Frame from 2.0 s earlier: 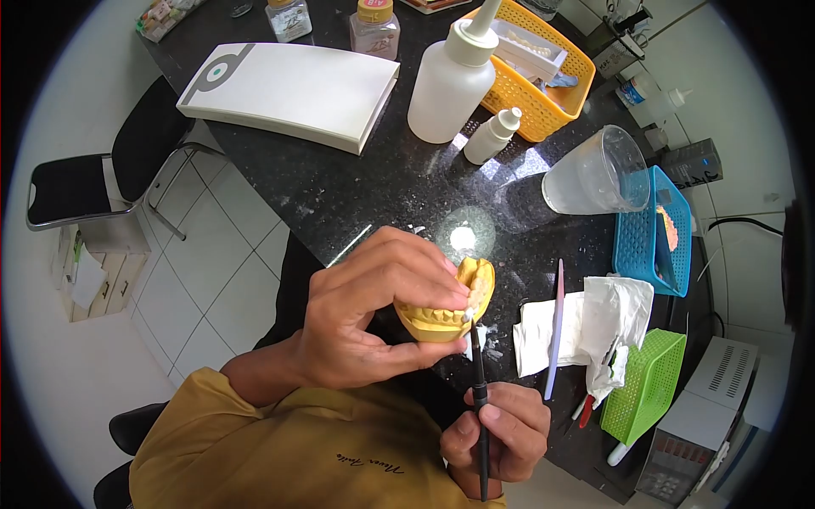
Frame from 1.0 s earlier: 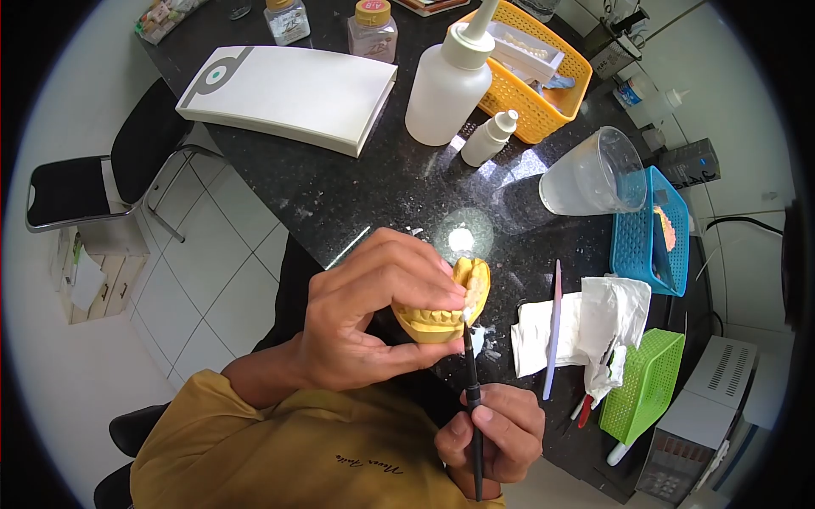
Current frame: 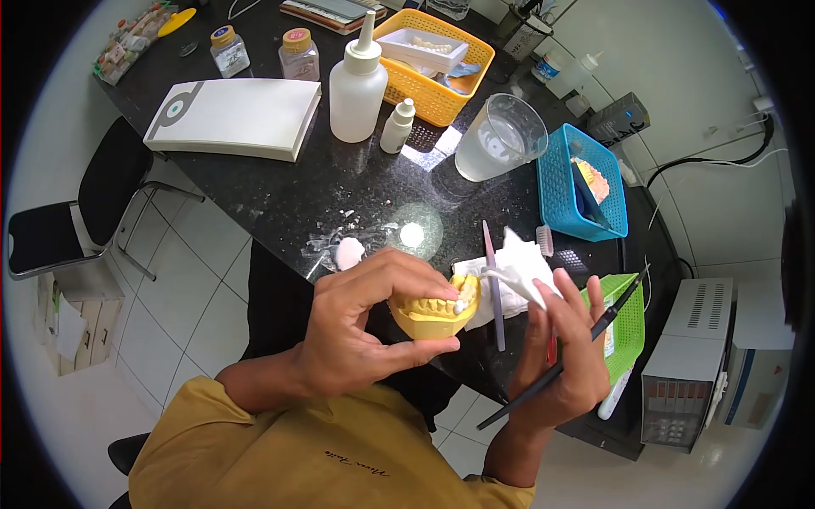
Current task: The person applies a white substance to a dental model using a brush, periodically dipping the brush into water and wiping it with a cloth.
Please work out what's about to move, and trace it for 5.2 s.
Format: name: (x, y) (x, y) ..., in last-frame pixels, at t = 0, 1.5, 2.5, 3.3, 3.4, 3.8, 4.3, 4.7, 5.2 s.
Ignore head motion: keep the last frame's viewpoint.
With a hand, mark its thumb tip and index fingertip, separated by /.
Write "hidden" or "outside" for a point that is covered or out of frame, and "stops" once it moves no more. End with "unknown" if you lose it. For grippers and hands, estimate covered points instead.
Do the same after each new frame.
yellow dental model: (436, 309) (444, 317) (405, 263) (408, 266) (408, 265) (413, 265) stops
black brush: (567, 360) (653, 335) (481, 378) (473, 378) (472, 376) (450, 360) stops
crumpled white tissue: (522, 270) (600, 301) (563, 285) stops
left hand: (447, 344)/(443, 292) (443, 355)/(445, 306) (404, 302)/(396, 252) (407, 306)/(399, 251) (407, 304)/(398, 252) (412, 299)/(403, 260) stops
right hand: (534, 299)/(543, 286) (670, 286)/(672, 270) (447, 354)/(461, 341) (439, 355)/(454, 341) (440, 358)/(455, 344) (424, 367)/(456, 350) (418, 358)/(446, 342) stops

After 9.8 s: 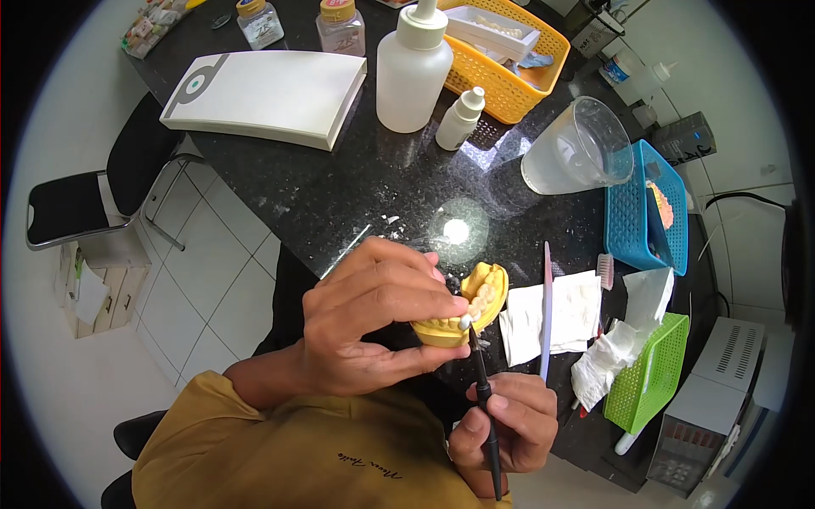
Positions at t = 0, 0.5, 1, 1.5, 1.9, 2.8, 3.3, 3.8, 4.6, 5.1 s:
yellow dental model: (469, 309) (467, 313) (460, 315) (524, 356) (518, 377) (521, 368) (504, 339) (464, 290) (464, 294) (472, 302)
black brush: (486, 406) (485, 406) (614, 455) (664, 357) (590, 446) (662, 426) (601, 450) (520, 418) (514, 418) (497, 410)
crumpled white tissue: (625, 337) (625, 337) (625, 337) (624, 342) (562, 357) (606, 358) (626, 332) stops
left hand: (459, 342)/(465, 299) (459, 345)/(462, 298) (460, 349)/(452, 300) (510, 383)/(526, 339) (514, 404)/(529, 361) (504, 400)/(519, 359) (480, 370)/(493, 325) (450, 328)/(447, 269) (455, 336)/(448, 277) (452, 339)/(453, 297)
right hand: (454, 400)/(490, 394) (454, 401)/(489, 396) (642, 406)/(648, 374) (663, 313)/(677, 308) (566, 388)/(585, 361) (680, 356)/(683, 333) (613, 462)/(614, 392) (491, 386)/(503, 374) (484, 391)/(497, 381) (468, 412)/(505, 400)

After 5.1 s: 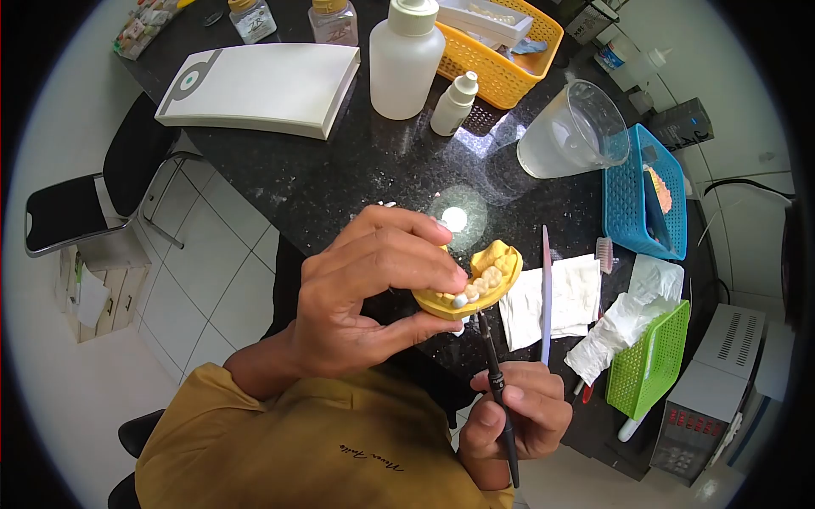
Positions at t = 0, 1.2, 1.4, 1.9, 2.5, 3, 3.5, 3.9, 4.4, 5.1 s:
yellow dental model: (471, 285) (473, 291) (473, 291) (474, 290) (468, 269) (467, 267) (470, 273) (474, 282) (475, 280) (474, 297)
left hand: (453, 323)/(452, 280) (454, 328)/(456, 285) (456, 329)/(455, 283) (456, 328)/(457, 282) (452, 306)/(460, 284) (445, 298)/(457, 285) (452, 309)/(460, 283) (457, 320)/(462, 281) (458, 318)/(462, 279) (461, 333)/(461, 283)

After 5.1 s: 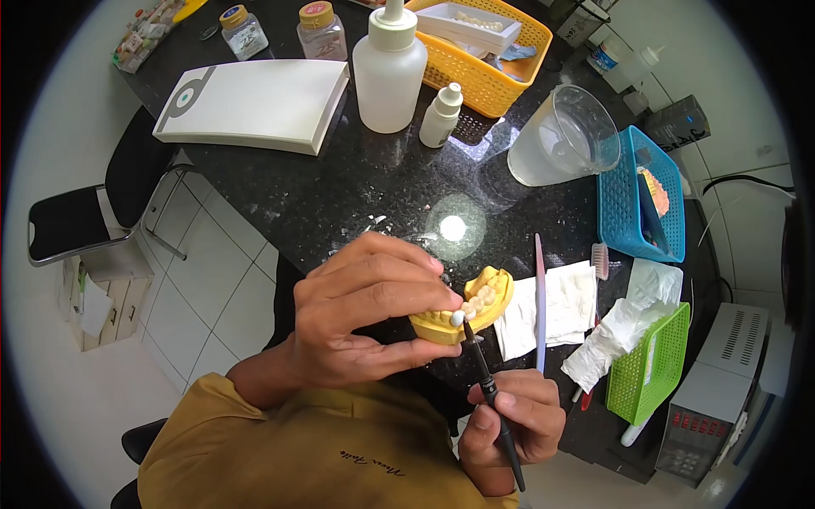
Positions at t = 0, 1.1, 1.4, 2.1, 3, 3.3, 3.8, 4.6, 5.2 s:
right hand: (463, 402)/(499, 392) (473, 411)/(515, 397) (470, 409)/(511, 396) stops

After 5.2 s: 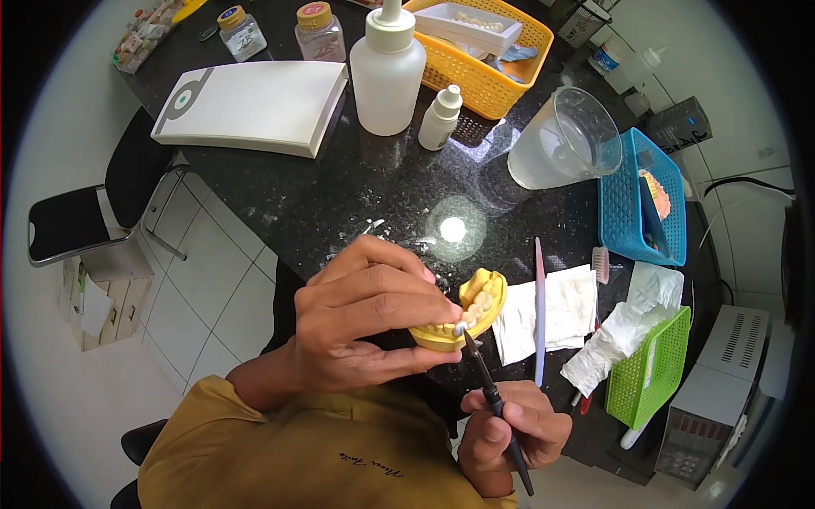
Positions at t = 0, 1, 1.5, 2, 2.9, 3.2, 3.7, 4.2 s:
right hand: (466, 415)/(507, 400) (464, 415)/(505, 401) (461, 411)/(497, 400) (461, 411)/(497, 400) (456, 414)/(496, 408) (458, 414)/(497, 407) (452, 412)/(487, 405) (459, 414)/(498, 411)

